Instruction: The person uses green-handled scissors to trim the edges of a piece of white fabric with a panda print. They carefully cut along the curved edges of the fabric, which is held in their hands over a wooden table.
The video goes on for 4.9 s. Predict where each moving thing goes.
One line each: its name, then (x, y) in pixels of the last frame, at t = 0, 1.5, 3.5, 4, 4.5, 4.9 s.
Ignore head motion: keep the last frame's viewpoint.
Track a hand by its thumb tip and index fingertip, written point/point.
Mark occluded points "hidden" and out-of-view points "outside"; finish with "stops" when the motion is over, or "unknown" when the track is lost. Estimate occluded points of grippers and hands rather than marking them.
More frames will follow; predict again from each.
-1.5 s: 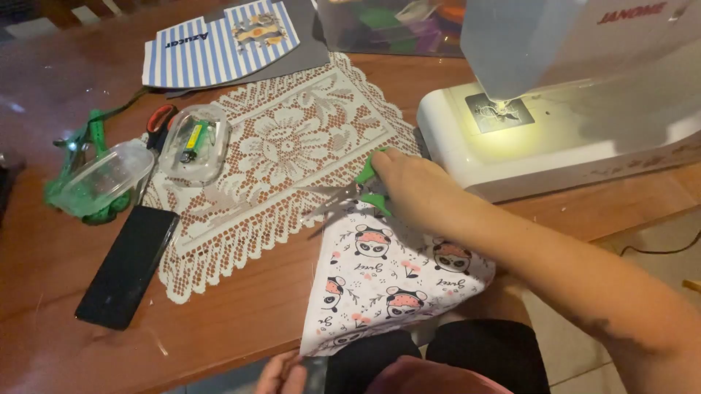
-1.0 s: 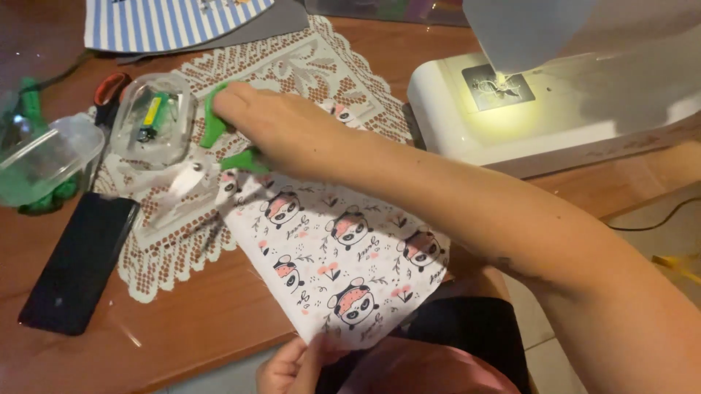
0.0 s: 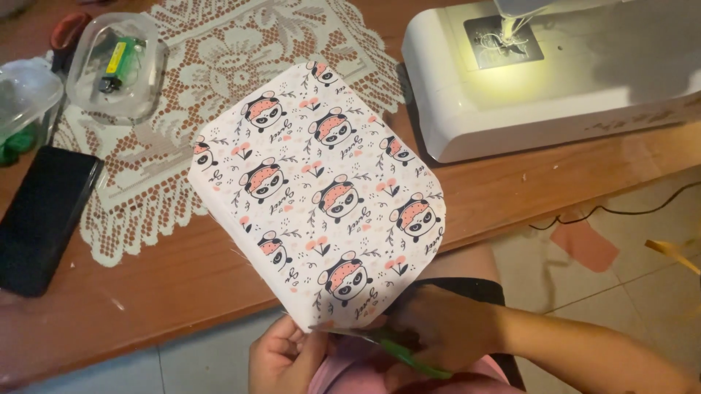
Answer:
green-handled scissors: (383, 343) (419, 343) (497, 324) (471, 324) (481, 322) (481, 320)
white panda-print fabric: (318, 199) (324, 194) hidden hidden (372, 213) (483, 213)
left hand: (331, 322)/(339, 310) (352, 317)/(351, 308) unknown
right hand: (386, 385)/(386, 349) (425, 376)/(438, 368) (502, 354)/(475, 314) (472, 356)/(495, 361) (492, 356)/(483, 352) (478, 350)/(482, 356)

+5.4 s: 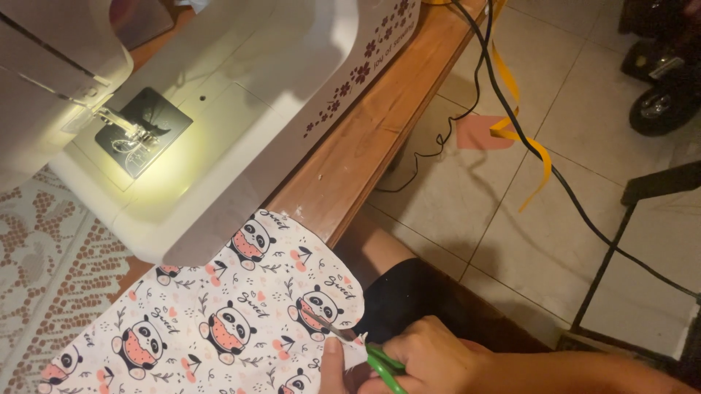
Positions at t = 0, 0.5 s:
left hand: (346, 383)/(338, 340) (350, 360)/(348, 341)

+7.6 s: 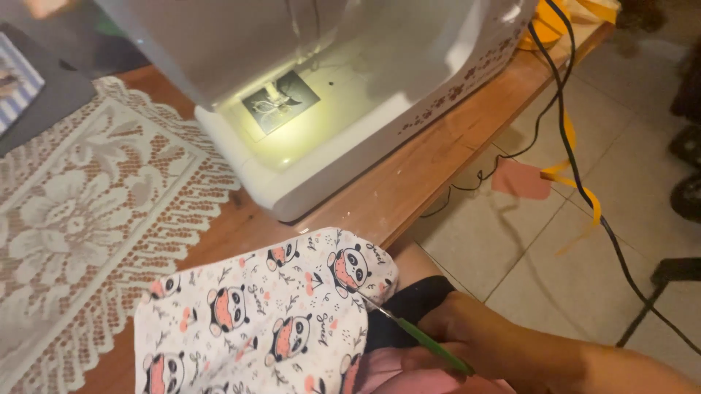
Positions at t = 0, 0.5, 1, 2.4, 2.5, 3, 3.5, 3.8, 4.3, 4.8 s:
green-handled scissors: (407, 326) (361, 366) (246, 351) outside outside outside outside outside stops
white panda-print fabric: hidden (211, 343) (199, 337) (217, 339) (217, 338) (227, 331) (229, 323) (231, 327) (235, 327) (241, 326)
right hand: (408, 355)/(452, 357) outside/(390, 388) outside/(246, 322) outside outside outside outside outside outside outside

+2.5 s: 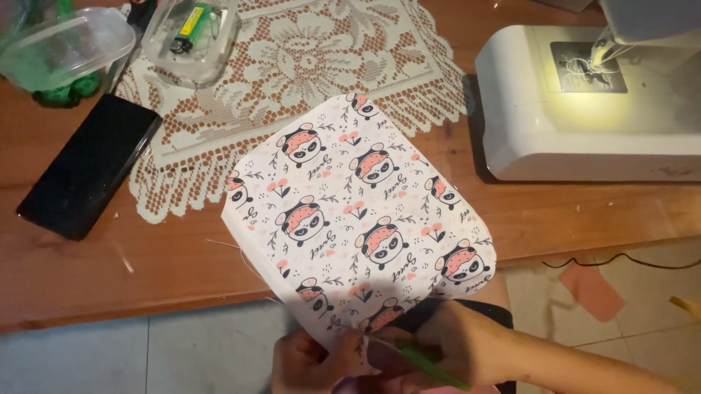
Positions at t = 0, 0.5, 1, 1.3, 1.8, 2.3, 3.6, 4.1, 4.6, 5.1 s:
green-handled scissors: (399, 347) (384, 342) (368, 339) (364, 346) (360, 344) (356, 348) (352, 349) (351, 349) (358, 358) (359, 352)
white panda-print fabric: (353, 224) (346, 228) (341, 224) (339, 228) (344, 231) (345, 234) (347, 235) (351, 240) (355, 240) (358, 239)
left hand: (338, 311)/(342, 327) (344, 337)/(340, 354) (317, 338)/(313, 313) (306, 335)/(303, 312) (314, 332)/(311, 316) (316, 343)/(314, 328) (314, 335)/(311, 318) (322, 340)/(319, 322) (307, 330)/(302, 307) (311, 331)/(307, 309)
right hand: (400, 374)/(384, 335) (380, 368)/(361, 343) (376, 353)/(379, 349) (370, 361)/(370, 353) (366, 355)/(403, 361) (373, 363)/(388, 367) (354, 378)/(402, 369) (359, 377)/(398, 374) (373, 377)/(401, 376) (361, 392)/(396, 369)

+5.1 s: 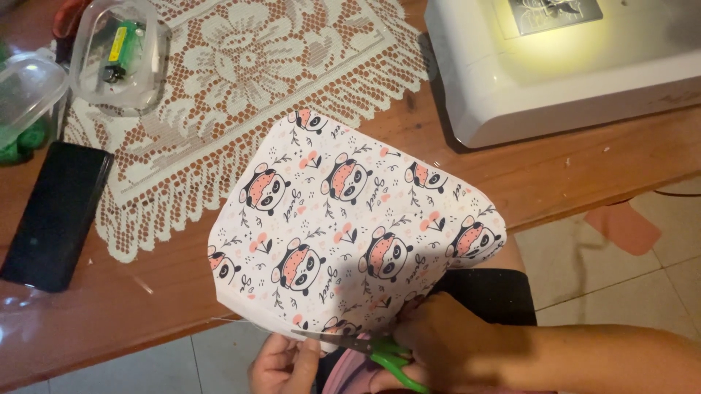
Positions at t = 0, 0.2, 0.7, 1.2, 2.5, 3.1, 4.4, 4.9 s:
white panda-print fabric: (346, 233) (349, 233) (354, 234) (359, 233) (374, 231) (377, 231) (384, 228) (388, 229)
left hand: (318, 336)/(311, 314) (327, 337)/(319, 318) (320, 338)/(312, 314) (324, 337)/(319, 314) (323, 334)/(314, 314) (330, 334)/(322, 315) (319, 335)/(320, 324) (323, 336)/(325, 328)
right hand: (376, 387)/(408, 354) (370, 368)/(415, 366) (381, 389)/(377, 361) (381, 386)/(396, 360) (373, 378)/(407, 367) (372, 372)/(404, 356) (375, 370)/(391, 346) (374, 356)/(403, 345)

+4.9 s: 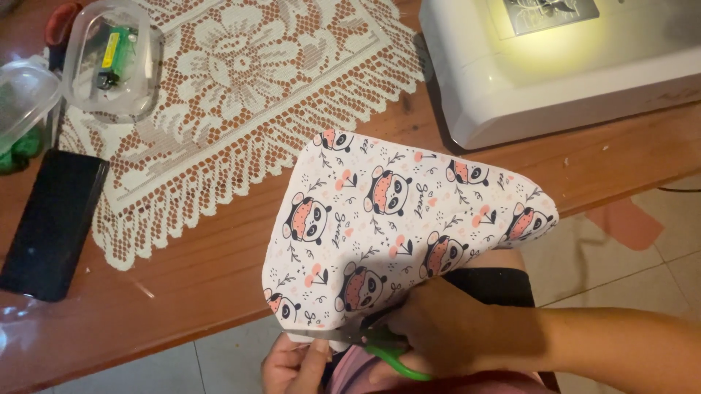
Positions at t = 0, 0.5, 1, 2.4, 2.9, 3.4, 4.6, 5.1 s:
green-handled scissors: (361, 337) (365, 340) (362, 341) (357, 340) (356, 340) (355, 342) (388, 248) (284, 173)
white panda-print fabric: (389, 228) (392, 226) (397, 227) (405, 228) (408, 228) (409, 229) (349, 240) (314, 207)
left hand: (326, 336)/(327, 328) (311, 331)/(313, 315) (319, 329)/(315, 307) (337, 338)/(336, 327) (315, 340)/(311, 333) (317, 337)/(319, 331) (293, 294)/(291, 277) (363, 307)/(365, 286)
right hand: (377, 356)/(406, 344) (374, 381)/(402, 348) (373, 372)/(406, 346) (367, 373)/(410, 347) (368, 351)/(409, 350) (362, 385)/(397, 351) (388, 279)/(416, 228) (316, 216)/(321, 167)

